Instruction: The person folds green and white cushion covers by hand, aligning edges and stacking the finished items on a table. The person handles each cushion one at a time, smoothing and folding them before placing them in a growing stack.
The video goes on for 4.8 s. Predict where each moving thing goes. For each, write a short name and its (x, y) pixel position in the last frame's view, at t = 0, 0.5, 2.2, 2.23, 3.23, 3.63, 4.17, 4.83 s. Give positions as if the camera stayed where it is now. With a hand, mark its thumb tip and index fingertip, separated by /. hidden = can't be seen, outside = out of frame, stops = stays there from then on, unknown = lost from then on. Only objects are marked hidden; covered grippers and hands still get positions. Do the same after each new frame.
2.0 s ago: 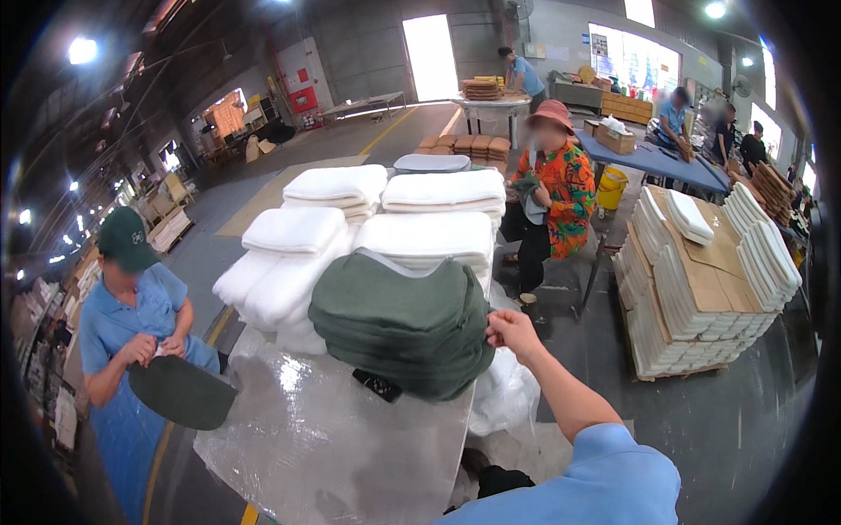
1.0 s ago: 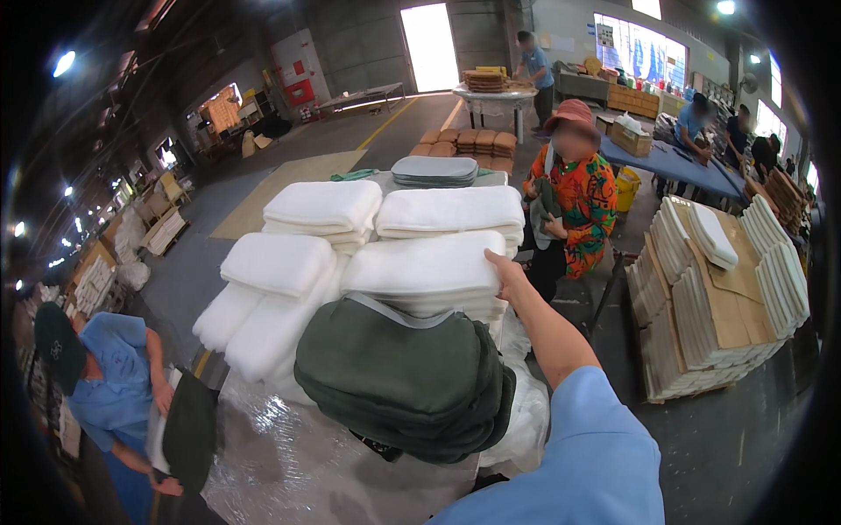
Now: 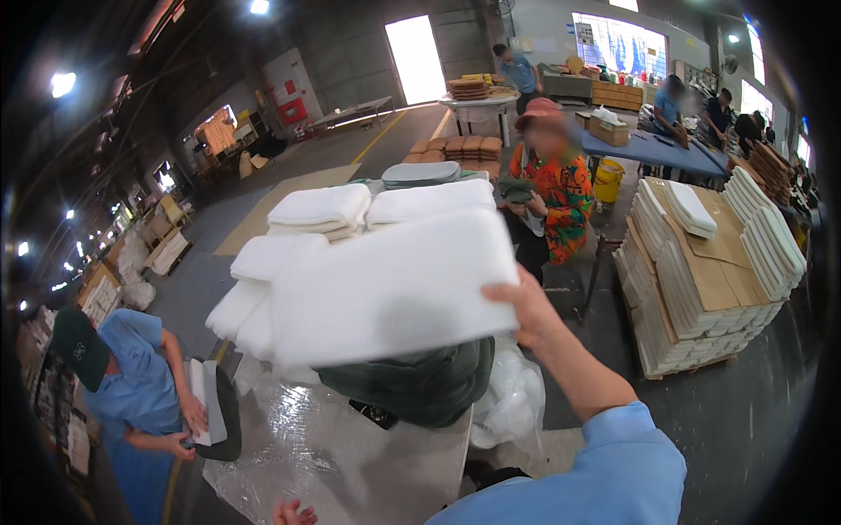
white padded cushion insert: (394, 289) (404, 519) outside outside outside outside outside outside
left hand: (290, 511)/(287, 501) outside outside outside outside outside outside outside
right hand: (482, 292)/(483, 267) (456, 500)/(449, 481) (461, 487)/(461, 498) (465, 481)/(465, 490) (444, 459)/(457, 468) (414, 459)/(419, 467) (419, 456)/(417, 470) outside

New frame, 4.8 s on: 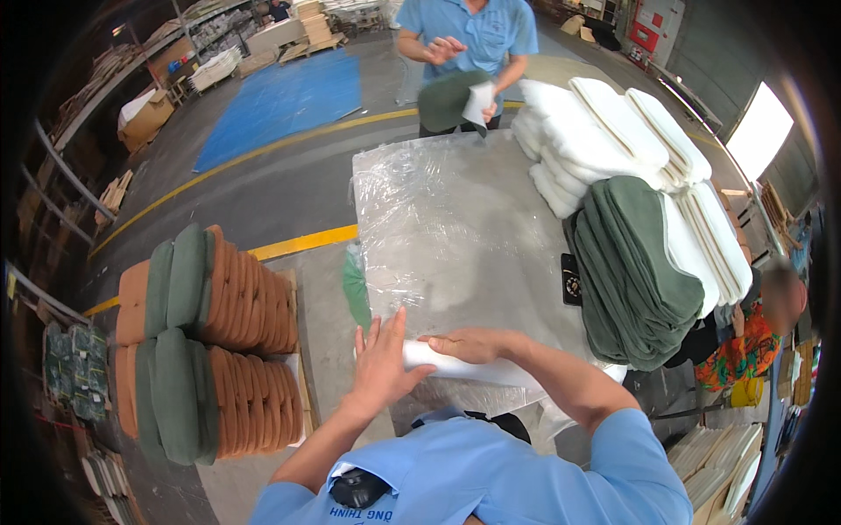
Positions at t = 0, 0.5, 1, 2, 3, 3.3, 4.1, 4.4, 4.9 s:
small white fiber scrap: hidden hidden hidden (496, 334) (452, 343) (356, 306) (329, 292) hidden hidden
left hand: (429, 366)/(399, 311) (436, 373)/(415, 327) (433, 376)/(418, 331) (455, 393)/(456, 357) (441, 344)/(446, 332) (346, 312)/(350, 296) (328, 292)/(328, 289) (354, 257)/(352, 254) (363, 270)/(364, 256)
right hand: (430, 346)/(422, 346) (455, 310)/(454, 331) (458, 353)/(463, 348) (496, 339)/(497, 335) (472, 391)/(471, 349) (470, 380)/(477, 358) (480, 385)/(481, 361) (480, 388)/(478, 361) (470, 385)/(474, 364)

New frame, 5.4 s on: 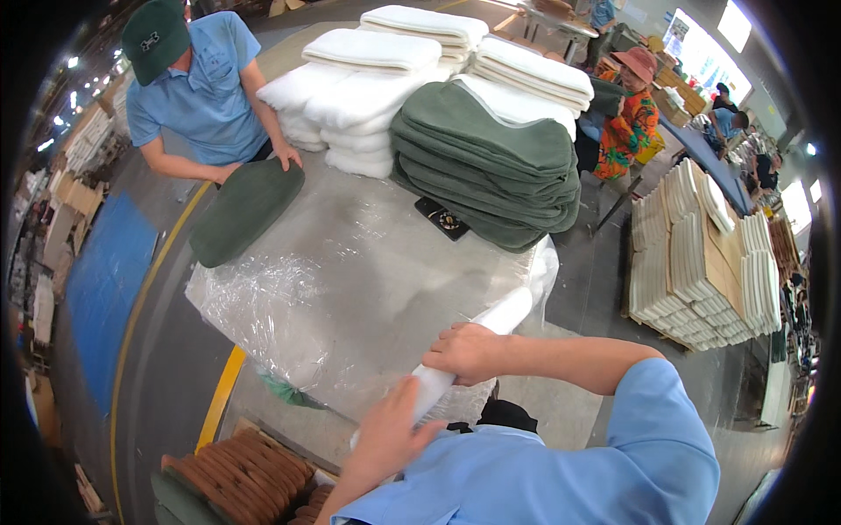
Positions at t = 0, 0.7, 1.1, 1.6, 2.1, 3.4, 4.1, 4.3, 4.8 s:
white padded cushion insert: (449, 366) (456, 375) (456, 374) (456, 377) (456, 376) (456, 373) (440, 385) stops
left hand: (424, 416)/(402, 376) (436, 421)/(420, 400) (439, 420)/(423, 399) (434, 419)/(422, 399) (439, 417)/(422, 398) (405, 414)/(397, 410) (327, 426)/(326, 427) (286, 448)/(285, 448) (261, 386)/(261, 386)
right hand: (453, 383)/(435, 365) (481, 296)/(476, 304) (481, 297)/(481, 302) (483, 316)/(486, 314) (448, 297)/(453, 299) (499, 384)/(457, 368) (468, 383)/(440, 369) (478, 379)/(453, 364) (487, 374)/(459, 360)

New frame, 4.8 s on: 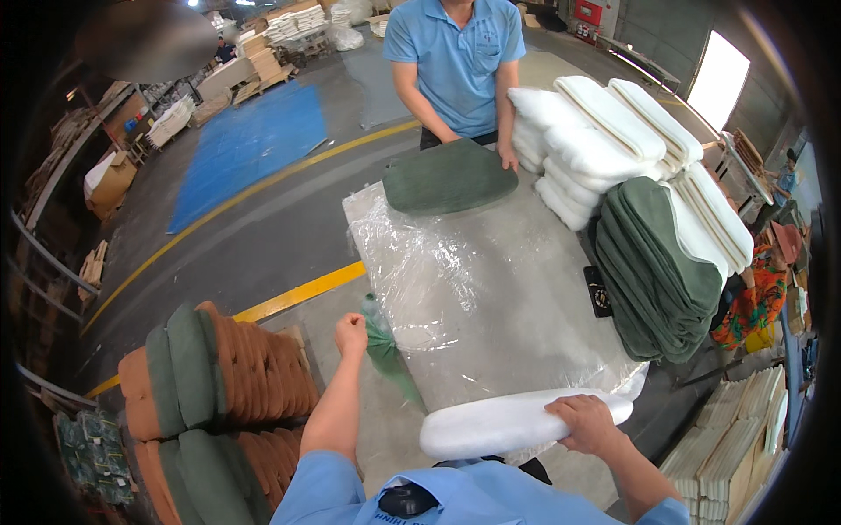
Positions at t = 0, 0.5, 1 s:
left hand: (362, 318)/(361, 318) (387, 320)/(383, 315) (344, 323)/(341, 313)
right hand: (559, 435)/(551, 410) (560, 439)/(546, 406) (550, 425)/(538, 395)

